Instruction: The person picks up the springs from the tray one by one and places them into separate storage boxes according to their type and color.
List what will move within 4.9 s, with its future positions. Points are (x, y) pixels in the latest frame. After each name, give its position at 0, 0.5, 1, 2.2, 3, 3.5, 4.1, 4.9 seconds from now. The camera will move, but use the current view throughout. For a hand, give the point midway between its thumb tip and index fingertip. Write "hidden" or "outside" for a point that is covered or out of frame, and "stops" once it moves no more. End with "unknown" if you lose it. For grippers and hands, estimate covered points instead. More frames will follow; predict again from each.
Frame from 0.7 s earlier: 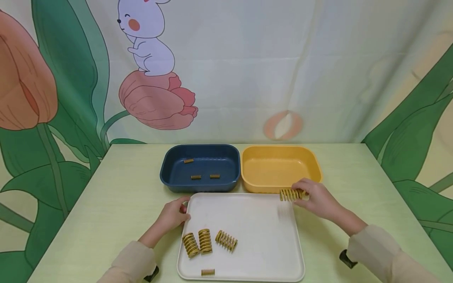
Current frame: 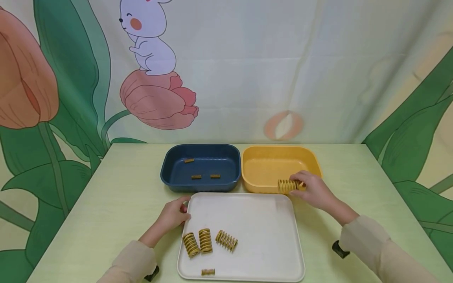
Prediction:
large gold coil spring: (289, 186) (286, 179) (286, 176) (281, 171) (279, 170) (279, 169) (277, 170) (277, 174)
right hand: (278, 182) (275, 176) (275, 174) (271, 169) (269, 167) (269, 166) (267, 168) (266, 169)

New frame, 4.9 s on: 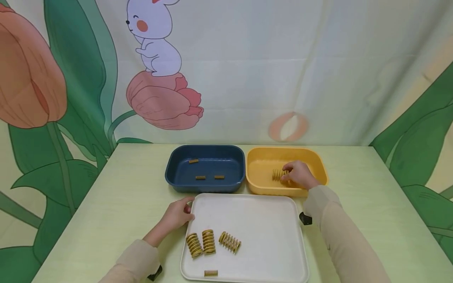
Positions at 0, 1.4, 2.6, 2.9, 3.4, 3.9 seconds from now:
large gold coil spring: (281, 175) (280, 186) stops
right hand: (270, 171) (272, 168) (269, 171) (268, 174) (265, 178) (261, 185)

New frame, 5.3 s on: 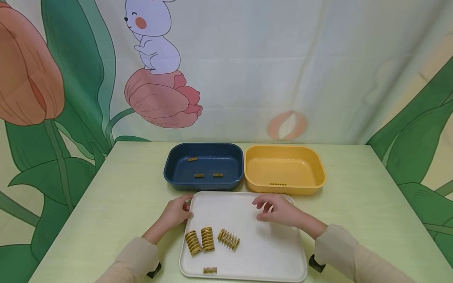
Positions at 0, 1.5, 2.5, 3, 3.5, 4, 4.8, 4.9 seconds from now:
large gold coil spring: (229, 240) (229, 240) (229, 240) (229, 240) (228, 240) (228, 240) (233, 232) (235, 229)
right hand: (247, 203) (235, 218) (225, 225) (223, 228) (223, 230) (224, 231) (231, 224) (232, 221)

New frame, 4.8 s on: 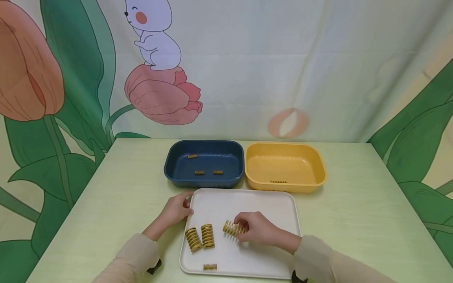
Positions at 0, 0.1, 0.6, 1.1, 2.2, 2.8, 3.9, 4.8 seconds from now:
large gold coil spring: (234, 230) (235, 226) (238, 217) (241, 211) (247, 199) (252, 188) (259, 176) (262, 169)
right hand: (231, 221) (232, 219) (235, 211) (236, 205) (242, 195) (246, 186) (251, 173) (254, 167)

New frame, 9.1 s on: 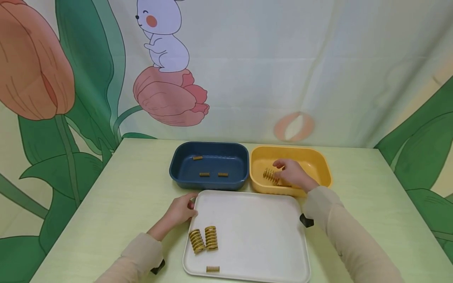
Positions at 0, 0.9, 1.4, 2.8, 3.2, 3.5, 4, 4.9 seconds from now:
right hand: (263, 166) (259, 170) (256, 173) (248, 184) (245, 188) (243, 191) (239, 195) (232, 204)

